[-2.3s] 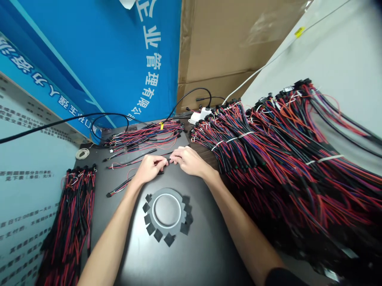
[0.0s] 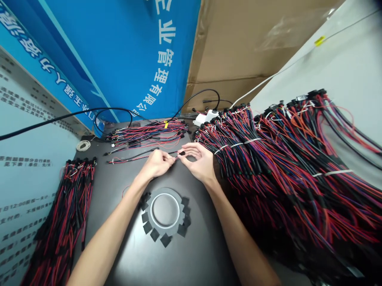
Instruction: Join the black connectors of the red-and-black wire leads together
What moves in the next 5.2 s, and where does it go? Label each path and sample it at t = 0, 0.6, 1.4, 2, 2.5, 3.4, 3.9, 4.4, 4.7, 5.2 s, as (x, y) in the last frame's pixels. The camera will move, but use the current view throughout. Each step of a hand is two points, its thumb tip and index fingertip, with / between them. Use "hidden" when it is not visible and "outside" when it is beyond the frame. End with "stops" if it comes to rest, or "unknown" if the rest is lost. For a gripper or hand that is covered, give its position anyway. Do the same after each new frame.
red-and-black wire lead with black connectors: (150, 171) (156, 172) (156, 176) (159, 177) (154, 183) (155, 174) (153, 174) (150, 169) stops
left hand: (175, 161)/(173, 166) (174, 164)/(173, 165) (169, 166)/(172, 166) (175, 166)/(176, 165) (175, 167)/(176, 163) (160, 172)/(161, 168) (146, 189)/(136, 185) (132, 174)/(133, 174) (128, 175)/(130, 175) (125, 178)/(126, 179)
right hand: (177, 156)/(182, 149) (181, 153)/(187, 143) (186, 151)/(193, 138) (190, 149)/(193, 138) (191, 148)/(194, 140) (198, 150)/(193, 146) (184, 156)/(182, 157) (178, 162)/(178, 164) (179, 159)/(179, 163) (181, 159)/(179, 163)

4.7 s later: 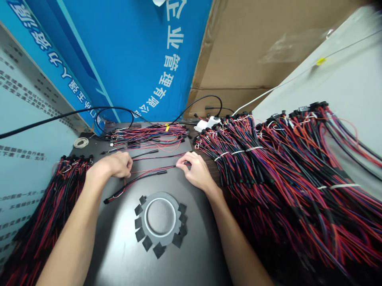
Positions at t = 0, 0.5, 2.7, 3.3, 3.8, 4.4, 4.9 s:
left hand: (124, 176)/(126, 175) (121, 178)/(122, 179) (113, 177)/(114, 174) (113, 175)/(113, 179) (113, 176)/(113, 177) (110, 176)/(111, 179) (109, 175)/(109, 181)

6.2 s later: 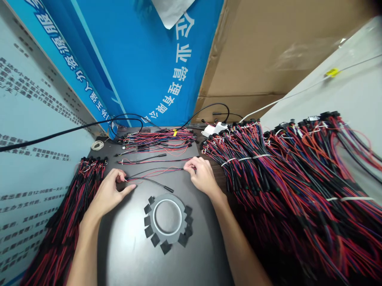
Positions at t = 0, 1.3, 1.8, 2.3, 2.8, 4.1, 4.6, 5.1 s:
left hand: (133, 184)/(123, 182) (125, 180)/(123, 184) (128, 176)/(127, 176) (141, 172)/(142, 175) (138, 173)/(138, 176) (120, 184)/(122, 177) (127, 187)/(130, 178) (124, 185)/(130, 181)

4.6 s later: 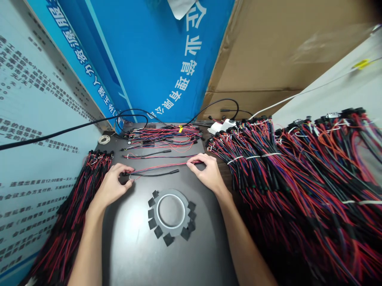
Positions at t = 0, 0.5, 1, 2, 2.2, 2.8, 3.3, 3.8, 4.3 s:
red-and-black wire lead with black connectors: (159, 168) (160, 168) (159, 167) (159, 164) (159, 163) (167, 165) stops
left hand: (132, 180)/(134, 172) (129, 178)/(135, 174) (127, 174)/(132, 168) (129, 162)/(127, 162) (130, 163)/(126, 162) (186, 162)/(187, 163) (184, 162)/(183, 166) (180, 163)/(180, 168) (178, 164)/(177, 168)

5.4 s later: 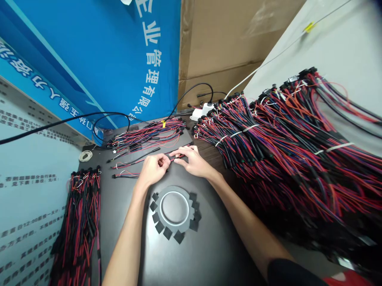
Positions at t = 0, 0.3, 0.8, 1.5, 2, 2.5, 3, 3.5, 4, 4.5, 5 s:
left hand: (168, 163)/(169, 167) (168, 164)/(169, 167) (165, 166)/(169, 170) (163, 167)/(163, 170) (162, 165)/(162, 168) (163, 165)/(162, 167) (163, 163)/(163, 167) (165, 160)/(164, 164) (161, 161)/(162, 166) stops
right hand: (174, 159)/(170, 158) (173, 157)/(171, 157) (173, 161)/(173, 163) (173, 160)/(173, 164) (168, 162)/(167, 164) (167, 161)/(167, 165) (167, 159)/(167, 163) (185, 141)/(179, 142) (211, 135)/(208, 132) (166, 158)/(166, 160) (164, 159)/(165, 162)

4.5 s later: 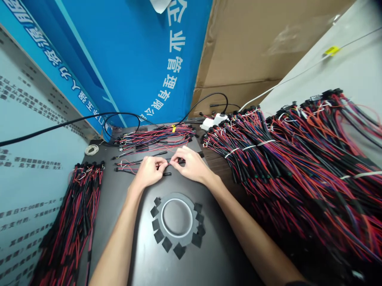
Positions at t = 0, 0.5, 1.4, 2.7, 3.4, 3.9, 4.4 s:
left hand: (166, 165)/(167, 170) (166, 165)/(167, 169) (163, 166)/(166, 167) (166, 165)/(166, 168) (165, 165)/(165, 169) (158, 169)/(159, 171) (158, 169)/(160, 170)

